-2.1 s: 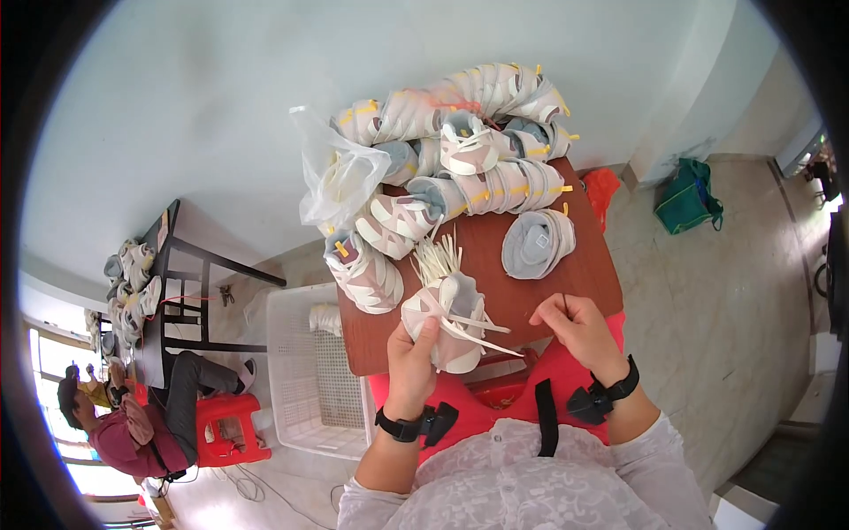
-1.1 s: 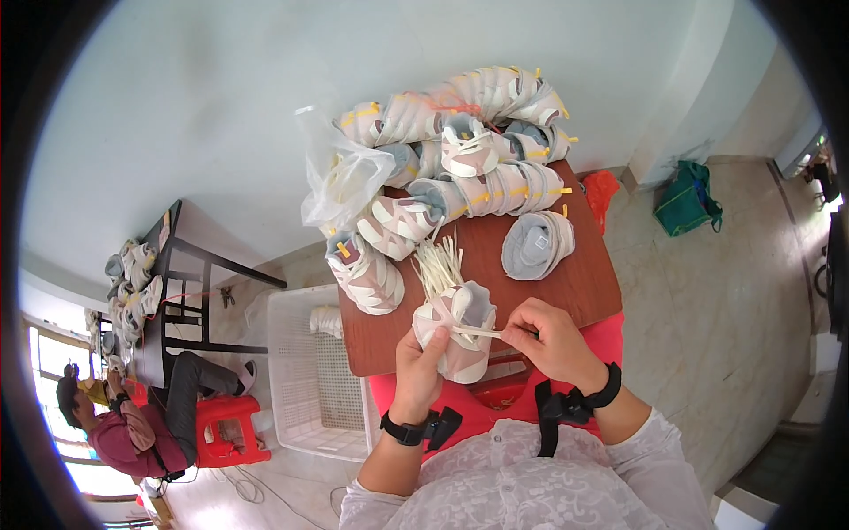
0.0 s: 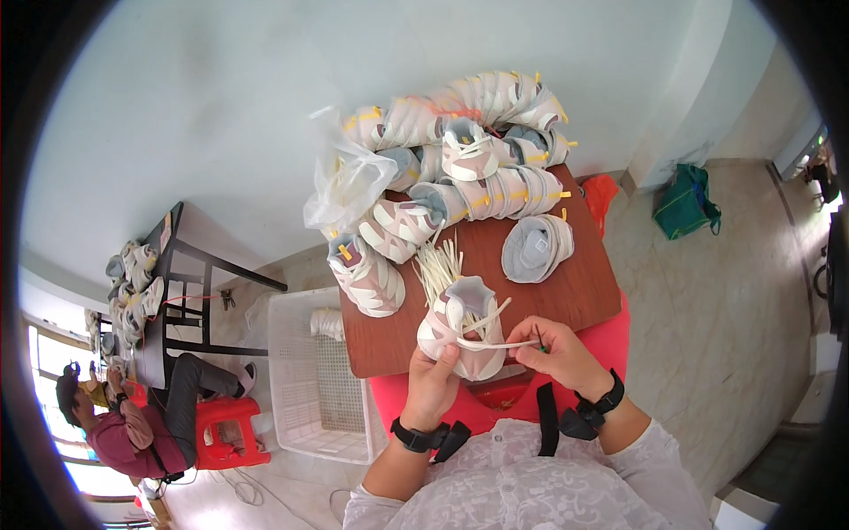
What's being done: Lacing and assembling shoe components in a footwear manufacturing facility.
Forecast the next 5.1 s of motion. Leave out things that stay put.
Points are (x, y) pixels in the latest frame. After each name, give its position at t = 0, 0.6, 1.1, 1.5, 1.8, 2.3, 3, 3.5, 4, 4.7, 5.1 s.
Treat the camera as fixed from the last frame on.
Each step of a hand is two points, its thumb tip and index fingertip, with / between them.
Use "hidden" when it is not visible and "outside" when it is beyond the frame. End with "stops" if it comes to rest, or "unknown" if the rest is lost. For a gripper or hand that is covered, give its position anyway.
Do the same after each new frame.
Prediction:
white and pink shoe upper: (464, 327) (471, 330) (473, 323) (472, 328) (476, 330) (478, 331) (477, 332) (477, 337) (475, 340) stops
cream shoelace: (475, 342) (478, 346) (475, 342) (480, 341) (481, 345) (481, 349) (478, 352) (481, 355) (483, 357) (487, 357) (492, 360)
green-handled lacing hook: (541, 343) (535, 334) (535, 332) (548, 340) (534, 335) (534, 345) (535, 346) (533, 346) (530, 355) (522, 356) (517, 356)
left hand: (452, 345)/(455, 319) (454, 351)/(460, 322) (480, 353)/(468, 313) (485, 348)/(469, 311) (501, 354)/(480, 313) (499, 360)/(479, 320) (490, 353)/(471, 319) (497, 362)/(482, 330) (496, 368)/(487, 331) unknown
right hand: (514, 354)/(513, 348) (515, 338)/(520, 341) (504, 332)/(511, 332) (518, 345)/(522, 342) (503, 345)/(509, 341) (504, 349)/(513, 343) (502, 356)/(514, 330) (503, 359)/(512, 337) (507, 367)/(510, 342) (509, 366)/(509, 346) (507, 370)/(508, 352)

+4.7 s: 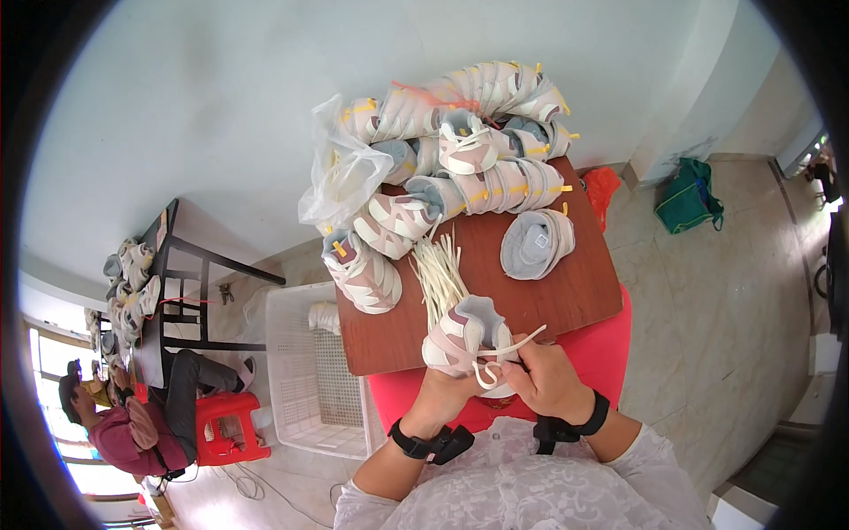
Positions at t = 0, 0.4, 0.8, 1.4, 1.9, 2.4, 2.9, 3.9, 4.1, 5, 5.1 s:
white and pink shoe upper: (470, 343) (471, 345) (457, 341) (448, 339) (444, 348) (456, 338) (456, 331) (469, 323) (472, 323) (472, 343) (475, 341)
cream shoelace: (483, 358) (488, 360) (467, 351) (463, 354) (477, 362) (485, 352) (481, 349) (488, 347) (488, 347) (475, 365) (473, 363)
green-handled lacing hook: (519, 357) (514, 358) (508, 358) (489, 363) (489, 359) (488, 352) (485, 347) (492, 342) hidden hidden hidden
right hand: (505, 367)/(506, 346) (503, 371)/(505, 352) (518, 366)/(520, 359) (503, 379)/(514, 379) (502, 363)/(509, 363) (491, 367)/(496, 368) (491, 349)/(490, 350) (497, 350)/(500, 345) (493, 348)/(494, 345) (493, 364)/(483, 344) (494, 364)/(482, 334)

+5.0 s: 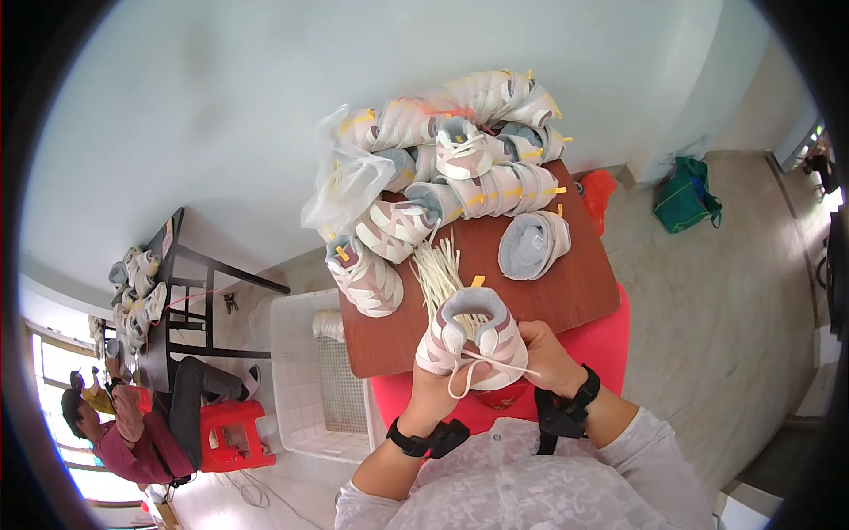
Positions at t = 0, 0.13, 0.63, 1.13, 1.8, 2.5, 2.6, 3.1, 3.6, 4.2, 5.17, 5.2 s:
white and pink shoe upper: (471, 341) (473, 339) (481, 333) (486, 335) (486, 333) (491, 332) (489, 332) (483, 334) (489, 340) (484, 335) (475, 332) (475, 332)
cream shoelace: (474, 362) (472, 360) (476, 351) (489, 351) (489, 353) (494, 349) (494, 349) (492, 354) (492, 358) (490, 354) stops
green-handled lacing hook: hidden hidden hidden (535, 314) (536, 314) (537, 315) (537, 315) hidden hidden (535, 317) (559, 334) (559, 333)
left hand: (491, 364)/(472, 326) (487, 362)/(467, 324) (491, 353)/(470, 315) (501, 359)/(485, 319) (500, 364)/(477, 317) (507, 361)/(489, 325) (505, 364)/(487, 326) (505, 372)/(491, 342) (502, 376)/(486, 330) (491, 372)/(476, 328) stops
right hand: (492, 361)/(482, 342) (493, 361)/(481, 332) (496, 355)/(489, 322) (516, 320)/(514, 323) (507, 340)/(485, 329) (515, 335)/(499, 321) (514, 335)/(497, 318) (513, 325)/(497, 315) (512, 349)/(491, 336) (509, 338)/(496, 325) (530, 335)/(528, 329) (531, 337)/(528, 331)

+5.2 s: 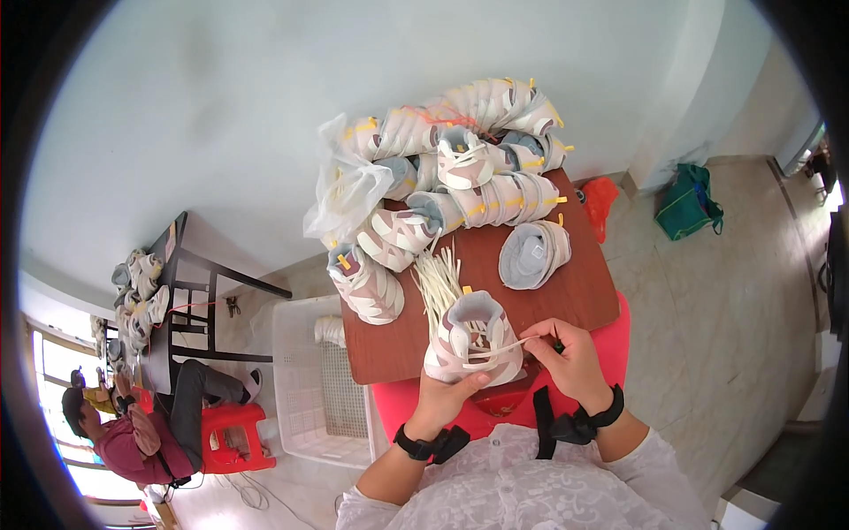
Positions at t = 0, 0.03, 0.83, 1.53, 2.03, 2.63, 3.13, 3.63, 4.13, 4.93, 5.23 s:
white and pink shoe upper: (474, 341) (474, 340) (482, 346) (503, 355) (505, 366) (506, 362) (506, 362) (507, 361) (503, 358) (482, 345) (482, 345)
cream shoelace: (488, 356) (488, 356) (489, 362) (501, 376) (493, 376) (480, 368) (480, 369) (481, 367) (480, 362) (462, 358) (462, 358)
green-handled lacing hook: (557, 343) (557, 343) (541, 357) (553, 344) (551, 349) (553, 347) (551, 347) (551, 347) (547, 346) (499, 352) (499, 353)
left hand: (488, 375)/(470, 334) (488, 375)/(471, 334) (504, 377)/(488, 336) (475, 374)/(425, 323) (512, 375)/(508, 361) (505, 369)/(501, 363) (506, 373)/(499, 366) (504, 372)/(498, 362) (499, 366)/(494, 358) (482, 354)/(476, 346) (483, 353)/(477, 345)
right hand: (528, 344)/(526, 339) (529, 346)/(526, 340) (503, 359)/(517, 349) (511, 364)/(521, 326) (513, 364)/(517, 328) (516, 361)/(519, 320) (512, 367)/(517, 321) (518, 354)/(516, 320) (519, 348)/(521, 321) (513, 360)/(511, 349) (512, 361)/(510, 351)

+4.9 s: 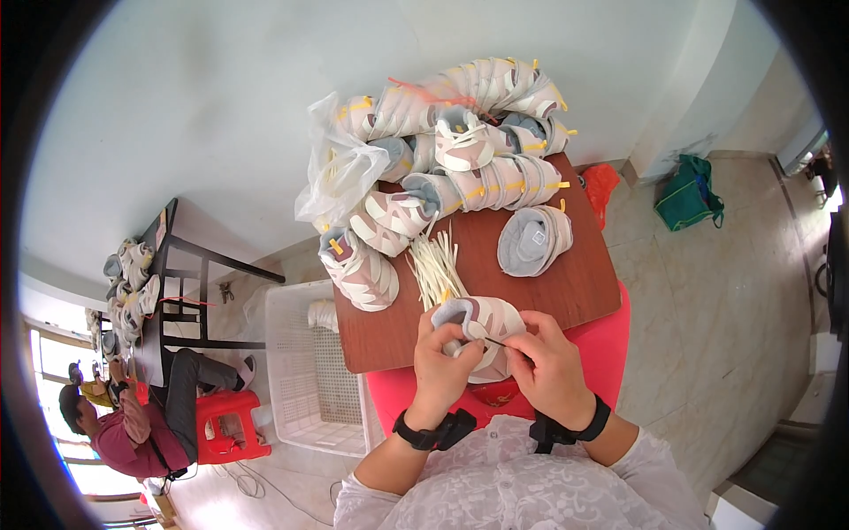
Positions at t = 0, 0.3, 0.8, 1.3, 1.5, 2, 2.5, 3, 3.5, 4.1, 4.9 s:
white and pink shoe upper: (480, 335) (480, 335) (484, 332) (490, 329) (491, 326) (490, 319) (492, 348) stops
cream shoelace: (459, 348) (459, 348) (464, 352) hidden hidden hidden (495, 360) (496, 359) (497, 358) (473, 357) (472, 355)
green-handled lacing hook: (499, 343) (499, 344) (502, 340) (501, 338) hidden hidden hidden hidden (544, 336) (538, 337) hidden
left hand: (480, 344)/(474, 335) (481, 343)/(475, 335) (485, 342)/(479, 333) (488, 340)/(483, 333) (488, 338)/(485, 328) (493, 330)/(486, 326) (492, 341)/(500, 337) (505, 354)/(500, 346) (499, 348)/(499, 341) (494, 352)/(491, 342) (496, 353)/(500, 341)
right hand: (512, 352)/(511, 340) (512, 352)/(510, 343) (515, 352)/(515, 343) (513, 357)/(517, 351) (509, 349)/(513, 342) (503, 344)/(505, 336) (521, 350)/(522, 342) (526, 362)/(528, 354) (515, 334)/(520, 316) (512, 335)/(507, 328) (523, 335)/(509, 328)

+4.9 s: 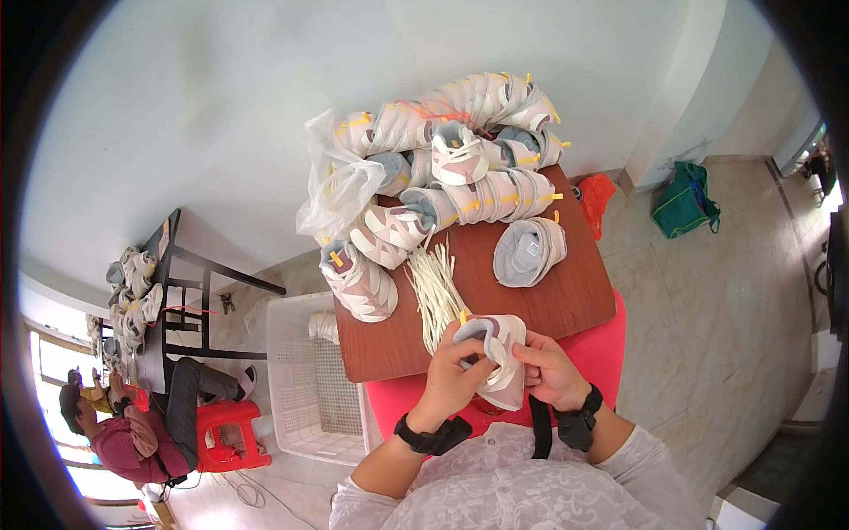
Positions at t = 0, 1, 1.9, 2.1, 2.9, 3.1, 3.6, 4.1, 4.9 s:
white and pink shoe upper: (492, 356) (486, 345) (478, 345) (475, 344) (473, 333) (473, 335) (472, 340) (472, 339) (468, 346)
cream shoelace: (468, 363) (486, 362) (484, 352) stops
green-handled lacing hook: hidden hidden (524, 344) (537, 337) (490, 352) (501, 354) (513, 345) (503, 345) (513, 345)
left hand: (491, 362)/(495, 350) (456, 351)/(473, 321) (452, 348)/(467, 326) (445, 351)/(465, 326) (482, 356)/(473, 330) unknown
right hand: (518, 343)/(504, 337) (519, 345)/(512, 343) (515, 342)/(521, 320) (515, 343)/(517, 332) (495, 358)/(496, 351) (494, 365)/(498, 359) (497, 353)/(504, 334) (489, 352)/(492, 340) (493, 349)/(495, 343)

